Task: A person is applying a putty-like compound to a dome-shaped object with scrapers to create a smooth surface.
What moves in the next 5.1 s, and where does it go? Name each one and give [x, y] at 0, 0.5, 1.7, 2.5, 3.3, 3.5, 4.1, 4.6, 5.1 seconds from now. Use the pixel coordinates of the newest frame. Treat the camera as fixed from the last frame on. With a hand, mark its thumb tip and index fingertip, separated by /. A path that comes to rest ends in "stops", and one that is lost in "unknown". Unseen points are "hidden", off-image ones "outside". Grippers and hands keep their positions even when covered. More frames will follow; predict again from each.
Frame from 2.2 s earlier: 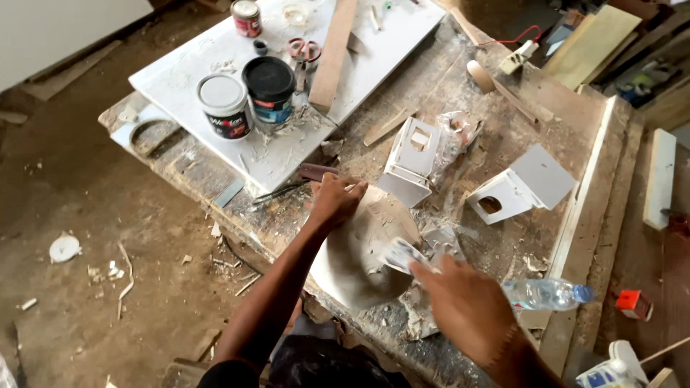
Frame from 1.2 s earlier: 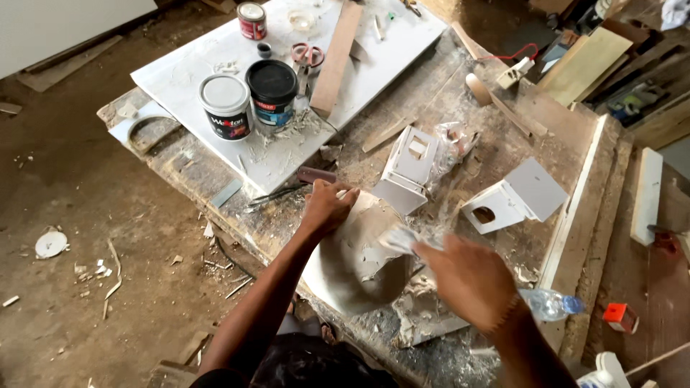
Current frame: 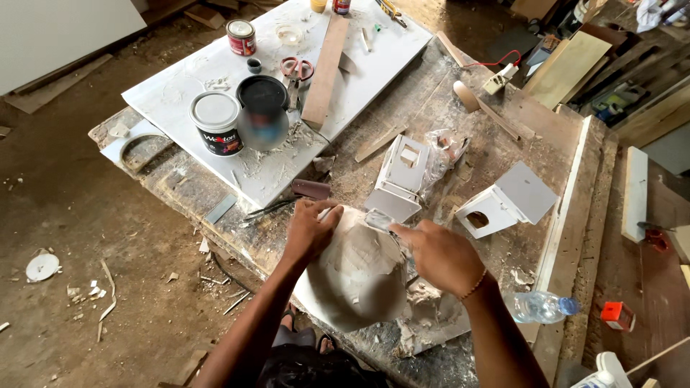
white dome-shaped form: [353, 269] [341, 266] [353, 272] [347, 268] [347, 266] [347, 266] [346, 277] [329, 319] [335, 274]
metal putty scraper: [381, 222] [423, 292] [382, 223] [411, 283] [416, 280] [393, 265] [388, 343] [389, 338] [340, 174]
left hand: [342, 209]/[337, 206] [333, 204]/[331, 201] [345, 214]/[338, 209] [329, 207]/[331, 206] [331, 206]/[334, 207] [329, 206]/[331, 207] [318, 222]/[317, 220] [261, 294]/[271, 295] [310, 310]/[312, 291]
right hand: [421, 245]/[396, 229] [456, 314]/[435, 295] [420, 248]/[399, 231] [428, 306]/[419, 286] [420, 321]/[422, 294] [405, 302]/[408, 279] [401, 334]/[391, 325] [408, 303]/[401, 298] [354, 206]/[347, 203]

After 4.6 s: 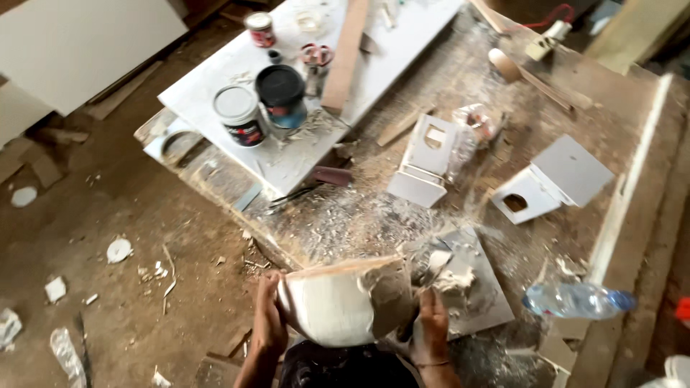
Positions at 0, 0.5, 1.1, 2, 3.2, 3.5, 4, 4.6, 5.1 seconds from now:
white dome-shaped form: [345, 302] [351, 257] [342, 253] [318, 238] [322, 249] [336, 256] [331, 257] [343, 265] [339, 255]
metal putty scraper: [410, 323] [349, 157] [314, 175] [359, 237] [420, 227] [425, 227] [471, 290] [501, 318] [412, 251]
left hand: [274, 275]/[287, 276] [328, 293]/[332, 274] [339, 272]/[281, 239] [310, 275]/[268, 246] [309, 278]/[273, 247] [326, 291]/[291, 261] [327, 293]/[291, 269] [329, 303]/[298, 278] [336, 287]/[303, 258]
right hand: [429, 289]/[423, 284] [364, 188]/[359, 186] [327, 186]/[317, 176] [417, 226]/[374, 230] [456, 237]/[430, 228] [450, 248]/[435, 248] [488, 313]/[477, 298] [510, 331]/[501, 313] [451, 278]/[432, 261]

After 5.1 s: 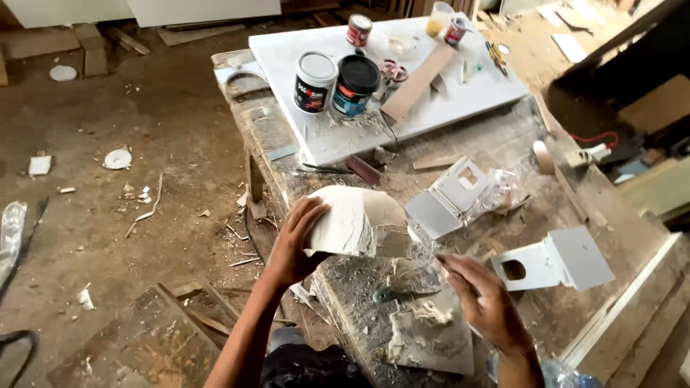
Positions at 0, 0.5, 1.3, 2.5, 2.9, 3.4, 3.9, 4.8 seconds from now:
white dome-shaped form: [356, 222] [348, 222] [353, 228] [351, 207] [340, 222] [345, 227] stops
metal putty scraper: [425, 246] [405, 239] [409, 232] [422, 251] [421, 247] [362, 272] [393, 241] [424, 253]
left hand: [337, 252]/[324, 208] [334, 250]/[319, 204] [335, 255]/[330, 213] [340, 243]/[317, 204] [349, 264]/[315, 238] [354, 270]/[324, 251] [352, 283]/[322, 254] [341, 265]/[316, 235]
right hand: [450, 284]/[439, 262] [450, 253]/[418, 240] [443, 253]/[417, 235] [425, 283]/[429, 257] [418, 285]/[427, 257] [377, 308]/[380, 276] [388, 288]/[391, 257] [422, 300]/[418, 271]

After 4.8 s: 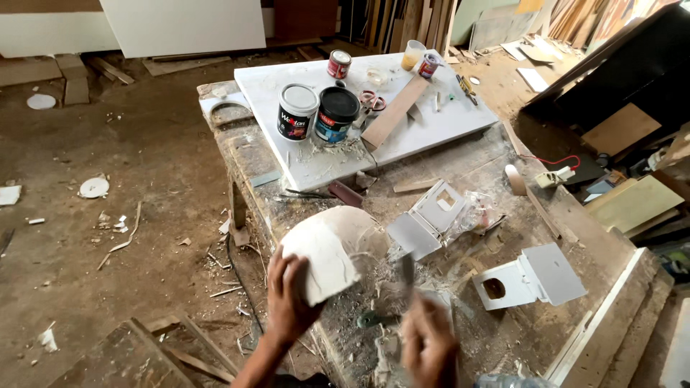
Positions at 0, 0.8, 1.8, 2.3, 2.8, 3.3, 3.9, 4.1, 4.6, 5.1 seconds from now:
white dome-shaped form: [332, 251] [334, 262] [341, 266] [332, 261] [333, 271] [338, 264] [339, 247] [338, 240] [346, 238] [337, 242]
metal putty scraper: [406, 274] [400, 261] [364, 268] [390, 255] [400, 251] [419, 233] [409, 270] [398, 265] [374, 267] [369, 264]
left hand: [327, 289]/[301, 260] [306, 283]/[304, 242] [310, 284]/[316, 247] [298, 280]/[309, 242] [287, 284]/[304, 251] [296, 280]/[311, 241] [312, 269]/[309, 223] [313, 266]/[307, 220] [320, 260]/[312, 214] [311, 268]/[305, 220]
right hand: [406, 321]/[401, 292] [432, 265]/[404, 264] [408, 261]/[386, 265] [421, 269]/[399, 267] [425, 266]/[405, 259] [435, 265]/[422, 248] [439, 296]/[415, 276] [423, 295]/[409, 275] [389, 288]/[387, 276] [418, 285]/[397, 264]

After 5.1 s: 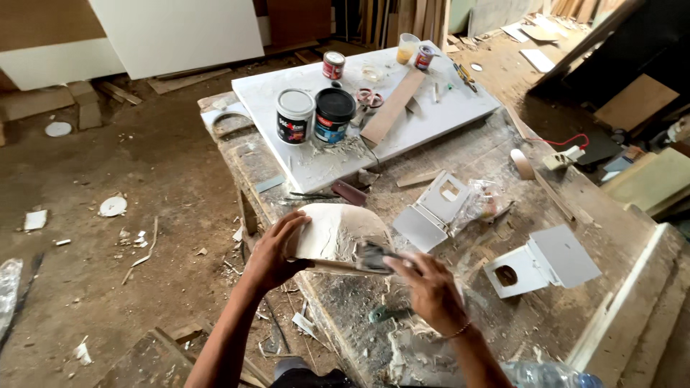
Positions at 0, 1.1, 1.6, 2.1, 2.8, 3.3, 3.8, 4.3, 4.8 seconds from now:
white dome-shaped form: [340, 237] [340, 246] [340, 251] [341, 252] [350, 245] [348, 251] [344, 253] stops
metal putty scraper: [373, 257] [418, 247] [399, 238] [469, 303] [454, 357] [388, 265] [393, 268] [402, 279] [415, 287]
left hand: [316, 264]/[308, 218] [307, 273]/[303, 229] [305, 275]/[311, 235] [307, 279]/[303, 239] [316, 269]/[316, 228] [313, 263]/[326, 229] [308, 264]/[323, 230] [303, 265]/[316, 229] [306, 269]/[309, 230]
right hand: [423, 274]/[400, 255] [441, 259]/[421, 247] [426, 254]/[404, 248] [479, 330]/[468, 303] outside/[462, 373] [429, 295]/[410, 270] [429, 296]/[406, 273] [428, 303]/[410, 281] [432, 311]/[422, 292]

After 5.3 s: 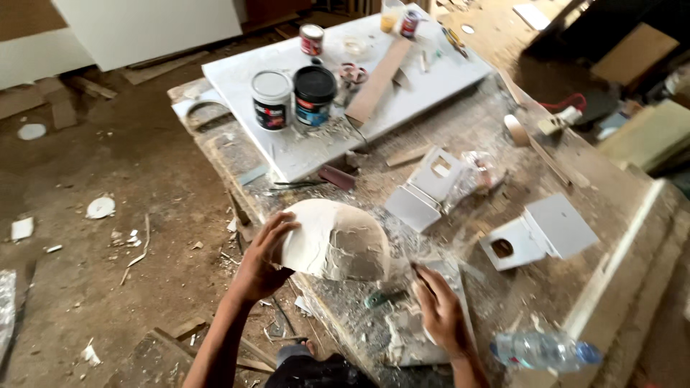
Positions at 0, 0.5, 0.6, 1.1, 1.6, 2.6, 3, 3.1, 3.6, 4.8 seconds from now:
white dome-shaped form: [334, 240] [335, 241] [334, 248] [334, 262] [324, 237] [334, 261] [321, 227] [327, 230] [330, 260] [332, 262]
metal putty scraper: [414, 269] [421, 247] [417, 245] [384, 244] [406, 272] [386, 244] [402, 273] [417, 253] [391, 228] [399, 235]
left hand: [298, 264]/[296, 225] [302, 272]/[298, 232] [306, 280]/[298, 238] [323, 310]/[318, 255] [320, 276]/[293, 230] [328, 306]/[317, 256] [313, 267]/[286, 218] [317, 272]/[293, 222] [323, 300]/[310, 248] [323, 305]/[314, 252]
right hand: [413, 288]/[408, 268] [428, 287]/[429, 261] [429, 280]/[429, 254] [408, 274]/[398, 246] [424, 300]/[420, 275] [411, 273]/[397, 250] [422, 301]/[415, 278] [436, 287]/[428, 261] [416, 256]/[397, 230] [426, 258]/[404, 235]

